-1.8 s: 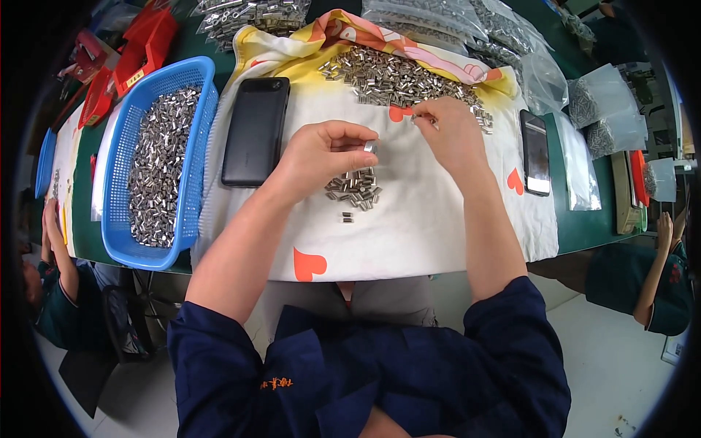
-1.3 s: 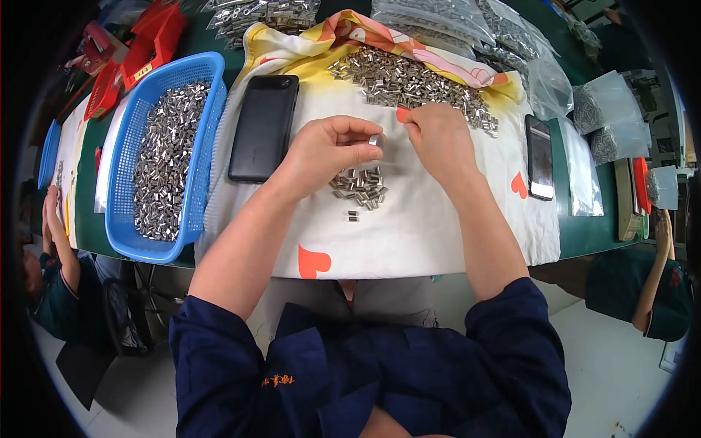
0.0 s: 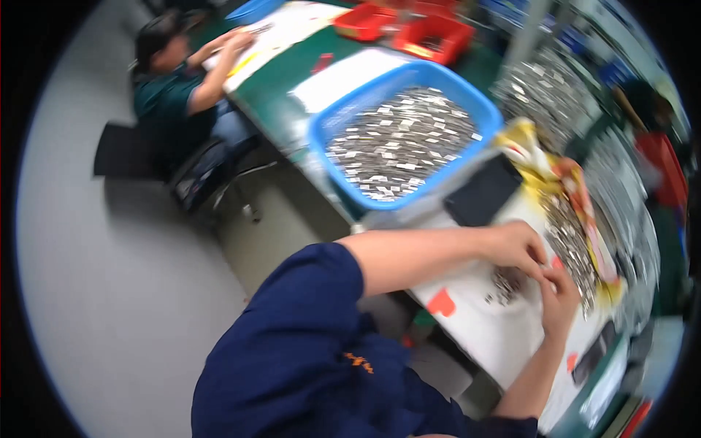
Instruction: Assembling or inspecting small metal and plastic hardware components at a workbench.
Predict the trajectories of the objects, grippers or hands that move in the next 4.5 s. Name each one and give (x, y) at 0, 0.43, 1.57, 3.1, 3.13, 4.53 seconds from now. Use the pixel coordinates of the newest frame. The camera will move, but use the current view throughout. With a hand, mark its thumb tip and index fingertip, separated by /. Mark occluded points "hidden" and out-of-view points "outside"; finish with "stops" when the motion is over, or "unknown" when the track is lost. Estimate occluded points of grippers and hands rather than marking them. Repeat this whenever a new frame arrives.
round metal ring gauge: hidden (522, 270) (524, 268) (510, 282) (510, 283) (530, 256)
left hand: (536, 277)/(536, 264) (518, 280)/(524, 271) (520, 275)/(529, 266) (505, 288)/(516, 278) (503, 290)/(514, 280) (525, 262)/(532, 251)
right hand: (538, 276)/(541, 274) (545, 264)/(543, 264) (553, 272)/(552, 267) (540, 270)/(541, 269) stops

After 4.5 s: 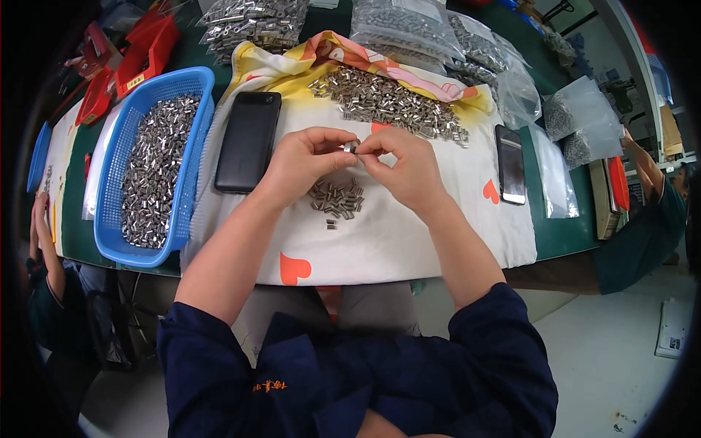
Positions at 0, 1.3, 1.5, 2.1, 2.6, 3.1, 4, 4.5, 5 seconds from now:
round metal ring gauge: (350, 147) (355, 163) (353, 153) (349, 146) (353, 145) (350, 147) (401, 184) (406, 195) (406, 195)
small metal sleeve: hidden (387, 127) (391, 118) (354, 148) (362, 143) (355, 148) hidden hidden hidden
left hand: (349, 156)/(351, 141) (356, 172)/(359, 158) (350, 162)/(354, 146) (348, 155)/(351, 140) (349, 152)/(352, 137) (349, 154)/(351, 138) (397, 192)/(402, 182) (399, 201)/(415, 183) unknown
right hand: (367, 156)/(366, 150) (397, 129)/(397, 129) (402, 121)/(403, 120) (365, 155)/(363, 149) (376, 146)/(373, 138) (364, 155)/(362, 149) (412, 102)/(406, 95) (411, 109)/(405, 100) (455, 192)/(454, 177)

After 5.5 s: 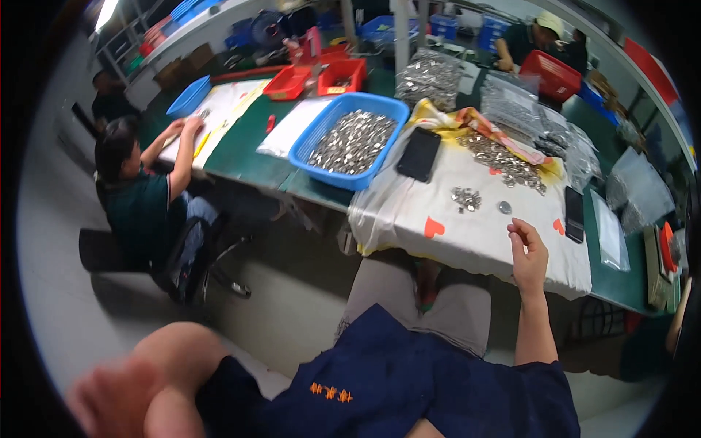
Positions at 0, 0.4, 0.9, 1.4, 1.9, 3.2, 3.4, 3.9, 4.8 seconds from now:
handful of small metal sleeves: (466, 199) (466, 199) (466, 199) (466, 199) (466, 199) (466, 199) hidden hidden (475, 219)
right hand: (516, 235)/(515, 222) (438, 280)/(431, 265) (417, 279)/(412, 264) (416, 249)/(420, 241) (409, 272)/(399, 270) (473, 203)/(472, 188) (454, 206)/(455, 189) (467, 224)/(463, 215) (476, 218)/(477, 204)

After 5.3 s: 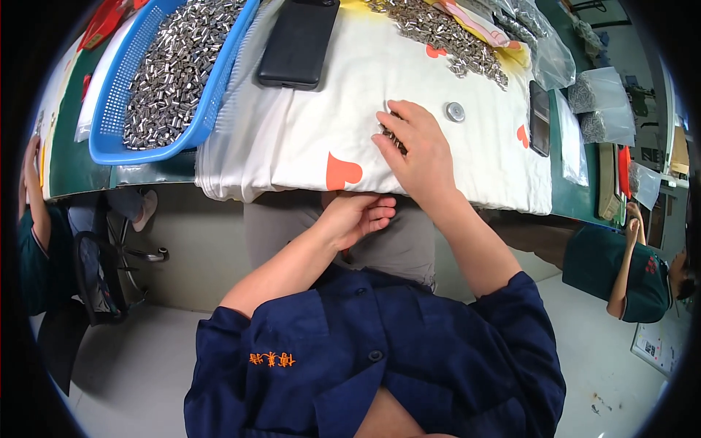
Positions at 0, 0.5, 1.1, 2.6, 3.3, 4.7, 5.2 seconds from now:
handful of small metal sleeves: (395, 136) (408, 154) hidden (156, 24) hidden hidden hidden
left hand: (376, 190)/(386, 191) (386, 176)/(406, 185) (389, 172)/(414, 170) outside (199, 30)/(197, 9) (202, 53)/(207, 42) (163, 102)/(161, 98)
right hand: (384, 136)/(385, 115) (393, 144)/(393, 135) (397, 192)/(397, 184) (472, 194)/(471, 186) (496, 159)/(495, 151) (492, 151)/(491, 144) (489, 150)/(489, 143)

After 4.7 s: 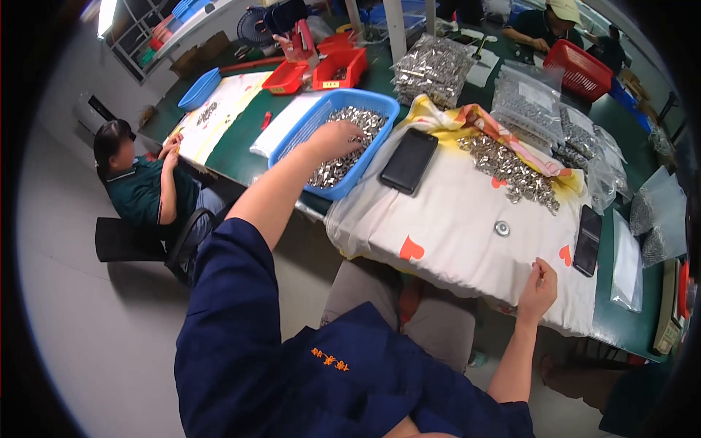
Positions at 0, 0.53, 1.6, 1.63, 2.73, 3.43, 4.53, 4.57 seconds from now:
white cloth with red hearts and yellow border: (473, 217) (473, 217) (473, 217) (473, 217) (477, 215) (474, 215) (458, 227) (458, 229)
left hand: (357, 147)/(361, 141) (325, 164)/(324, 161) (295, 292)/(302, 306) (294, 289)/(302, 303) (359, 236)/(373, 231) (315, 267)/(320, 259) (370, 237)/(347, 216) (373, 239)/(351, 217)
right hand: (539, 268)/(539, 262) (536, 267)/(538, 262) (497, 324)/(499, 337) (496, 324)/(498, 337) (499, 292)/(496, 288) (407, 279)/(407, 269) (386, 263)/(364, 255) (384, 261)/(362, 253)

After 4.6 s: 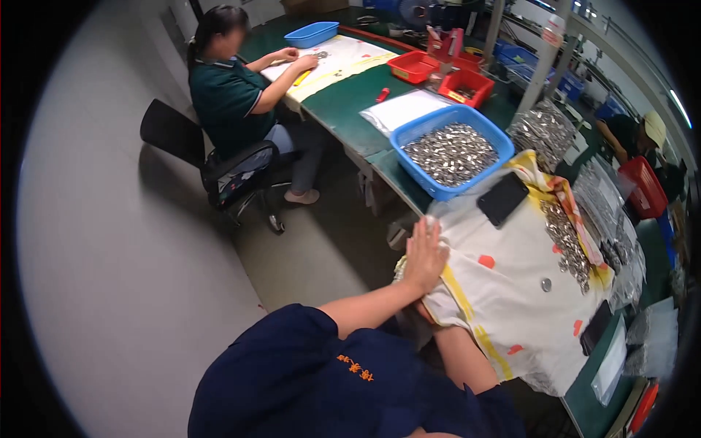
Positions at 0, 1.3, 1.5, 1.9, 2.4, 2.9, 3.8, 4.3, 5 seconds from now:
round metal ring gauge: (545, 285) (545, 285) (545, 285) (545, 285) (545, 285) (545, 285) (548, 262) (548, 248) (546, 248)
white cloth with red hearts and yellow border: (520, 268) (533, 271) (533, 271) (533, 271) (536, 268) (539, 271) (539, 261) stops
left hand: (443, 247)/(430, 219) (413, 325)/(457, 332) outside (581, 380)/outside (500, 305)/(523, 286) (459, 324)/(482, 313) (535, 288)/(537, 288) (546, 246)/(550, 247) (542, 248)/(547, 243)
right hand: (435, 270)/(420, 255) (429, 335)/(420, 327) (448, 345)/(441, 334) (491, 338)/(488, 323) (536, 312)/(554, 294) (509, 361)/(524, 343) (572, 269)/(573, 261) (565, 252)/(566, 248) (550, 255)/(552, 252)

